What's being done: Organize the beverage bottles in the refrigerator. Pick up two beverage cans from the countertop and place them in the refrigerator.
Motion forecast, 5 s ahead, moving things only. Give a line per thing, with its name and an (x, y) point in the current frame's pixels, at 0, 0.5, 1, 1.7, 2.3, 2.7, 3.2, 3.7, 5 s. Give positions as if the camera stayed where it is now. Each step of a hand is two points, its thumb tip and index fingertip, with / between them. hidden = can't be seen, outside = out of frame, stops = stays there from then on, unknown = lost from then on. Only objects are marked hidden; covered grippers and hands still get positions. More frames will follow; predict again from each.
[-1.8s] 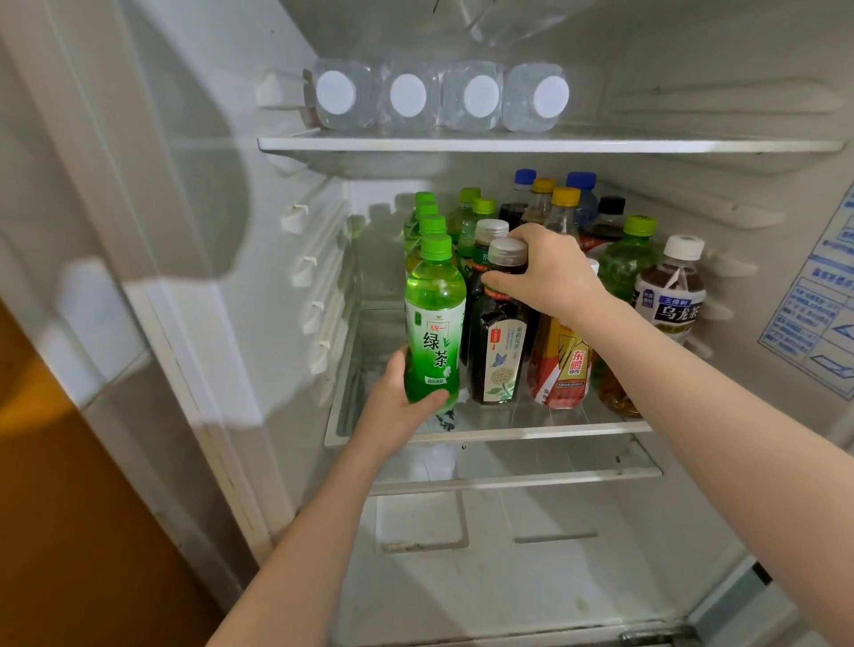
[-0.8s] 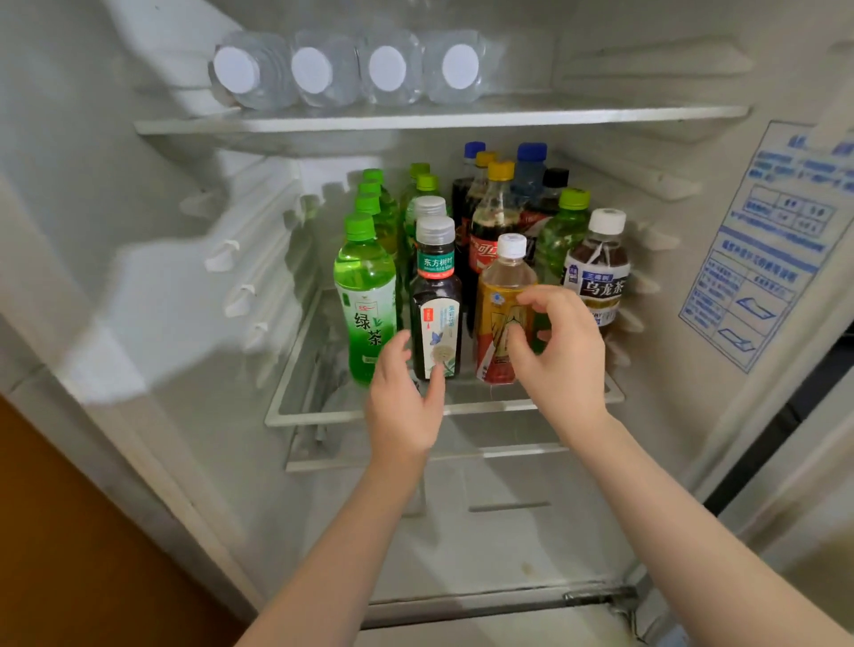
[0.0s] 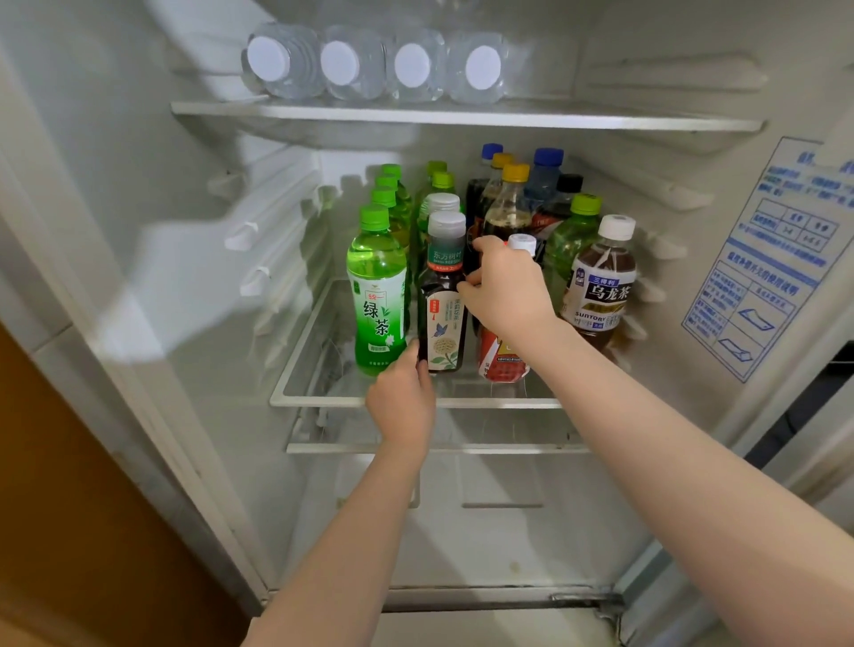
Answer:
oolong tea bottle with white cap: (598, 293) (598, 293) (598, 293) (598, 293) (593, 302) (593, 304) (581, 328) hidden hidden
left hand: (419, 359)/(419, 341) (418, 365)/(411, 334) (379, 354)/(341, 318) (388, 358)/(358, 321) (390, 363)/(356, 322) (390, 361)/(342, 319) (496, 554)/(502, 521) outside unknown
right hand: (468, 278)/(475, 245) (437, 225)/(454, 189) (435, 227)/(449, 223) (594, 307)/(609, 291) (557, 358)/(615, 323) (554, 370)/(613, 338) (619, 636)/(626, 596) unknown

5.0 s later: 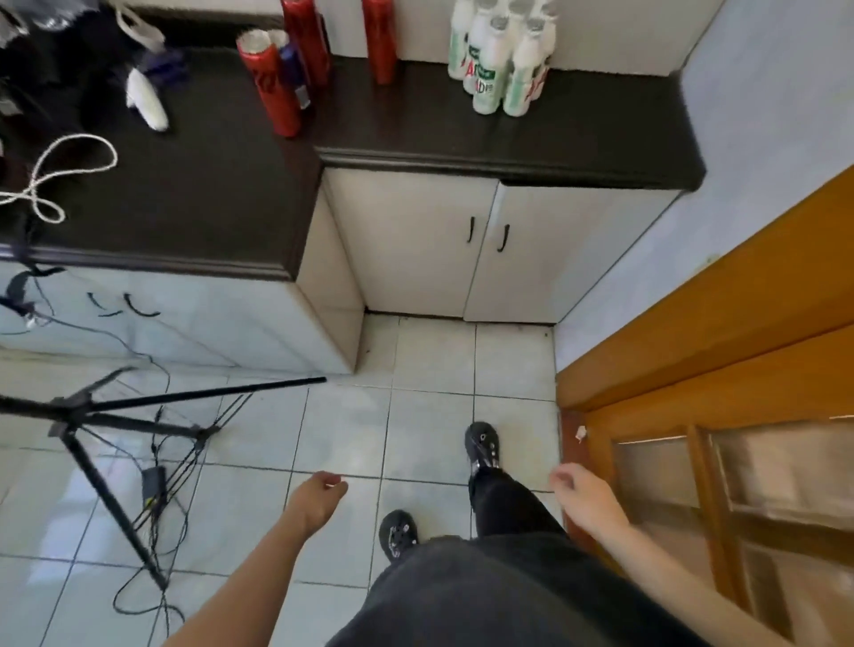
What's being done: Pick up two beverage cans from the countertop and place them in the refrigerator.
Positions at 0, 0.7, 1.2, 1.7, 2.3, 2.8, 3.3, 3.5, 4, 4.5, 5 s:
slim red cola can: (271, 85) (271, 85) (271, 85) (269, 82) (257, 114) (277, 130) (299, 223) (304, 301) outside outside hidden
slim red cola can: (307, 40) (307, 40) (307, 40) (307, 40) (309, 34) (334, 47) (299, 156) (282, 208) (246, 576) outside hidden
left hand: (344, 484)/(336, 484) (439, 259)/(435, 263) (280, 77)/(251, 83) (288, 74)/(240, 51) (252, 85)/(219, 88) (262, 95)/(233, 99) (281, 196)/(247, 210) (277, 281)/(248, 304) outside outside unknown
right hand: (550, 479)/(548, 475) (559, 264)/(557, 271) (407, 141)/(402, 139) (303, 7)/outside (280, 1)/outside outside (279, 122)/(262, 109) (267, 191)/(240, 170) (234, 614)/(170, 616) outside unknown

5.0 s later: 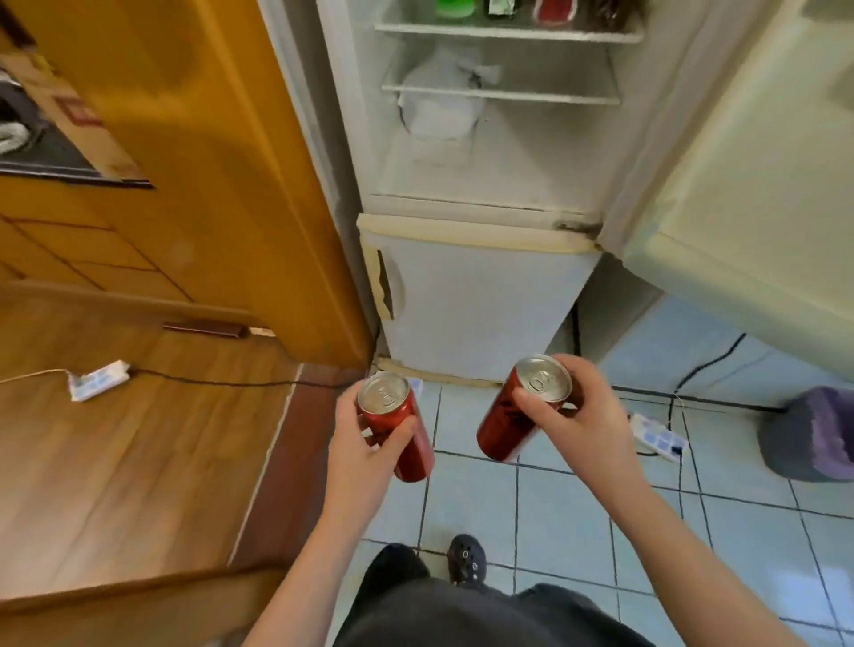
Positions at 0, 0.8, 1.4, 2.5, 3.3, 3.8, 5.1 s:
slim red cola can: (396, 427) (407, 90) outside outside outside outside hidden
slim red cola can: (522, 407) (500, 80) outside outside outside outside hidden
left hand: (411, 424)/(375, 378) (423, 91)/(399, 64) outside outside outside outside outside/(464, 635)
right hand: (512, 399)/(536, 365) (495, 68)/(520, 47) outside outside outside outside outside

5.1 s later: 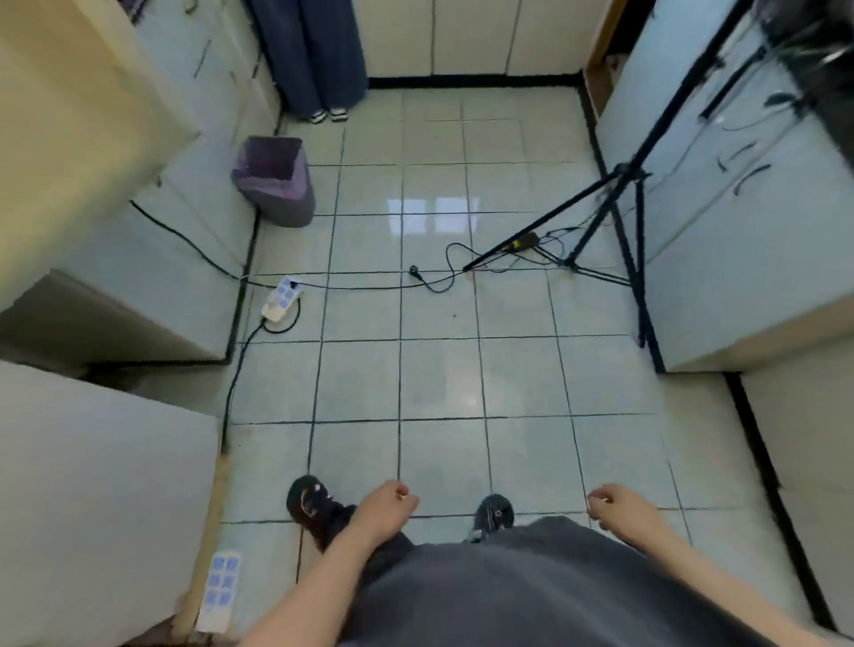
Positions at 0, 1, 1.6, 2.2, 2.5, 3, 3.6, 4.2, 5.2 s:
slim red cola can: hidden outside outside outside outside outside outside outside (279, 418)
blue Pepsi can: hidden outside outside outside outside outside outside (846, 462) outside
left hand: (417, 494)/(408, 490) (802, 340)/(778, 338) outside outside outside outside outside outside/(812, 456) (251, 625)/outside
right hand: (591, 505)/(585, 508) outside outside outside outside outside outside outside (265, 440)/(244, 398)

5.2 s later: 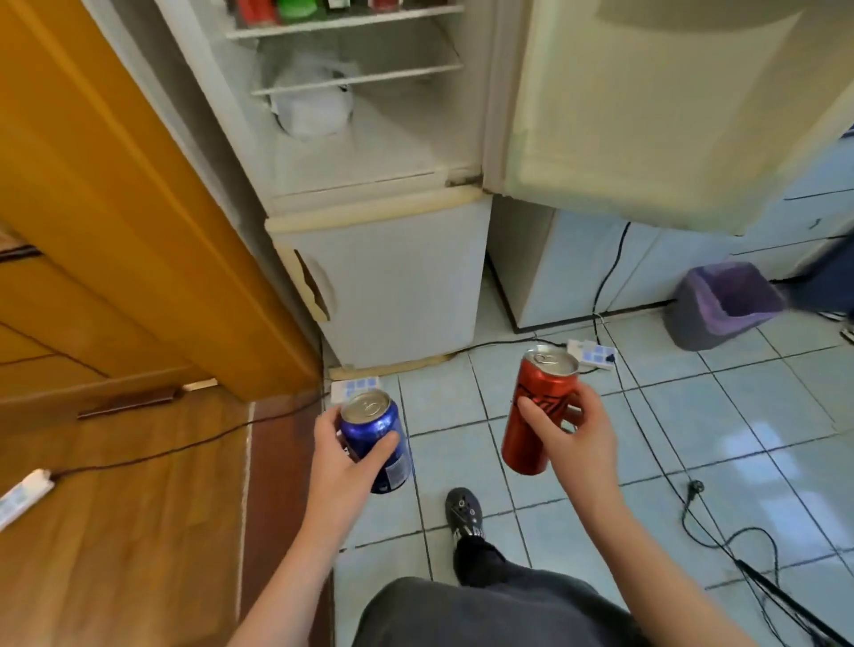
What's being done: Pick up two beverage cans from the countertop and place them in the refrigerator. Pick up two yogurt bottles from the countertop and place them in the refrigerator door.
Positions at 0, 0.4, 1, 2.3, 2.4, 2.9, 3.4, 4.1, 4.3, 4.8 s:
slim red cola can: (538, 410) (477, 228) (407, 96) outside outside outside outside (356, 8) stops
blue Pepsi can: (375, 440) (352, 258) (287, 79) outside outside outside outside outside outside hidden
left hand: (393, 438)/(354, 401) (362, 254)/(328, 232) (307, 81)/(273, 59) outside outside outside outside (287, 41)/(274, 15) (346, 107)/(346, 86) (409, 269)/(407, 277)
right hand: (521, 406)/(546, 377) (460, 209)/(479, 192) (380, 74)/(400, 62) outside outside outside outside (358, 38)/outside (394, 85)/(402, 68) (458, 316)/(468, 326)

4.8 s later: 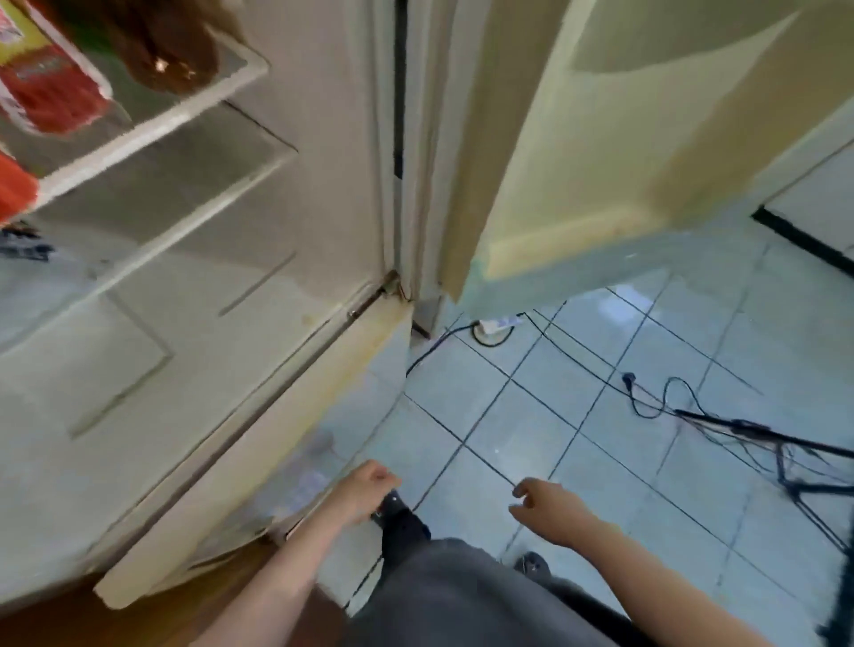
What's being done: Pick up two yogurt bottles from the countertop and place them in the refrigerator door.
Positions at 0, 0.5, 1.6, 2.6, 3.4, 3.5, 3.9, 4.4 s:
left hand: (398, 476)/(394, 478) (589, 613)/(583, 623) outside outside unknown
right hand: (509, 503)/(512, 490) outside outside unknown

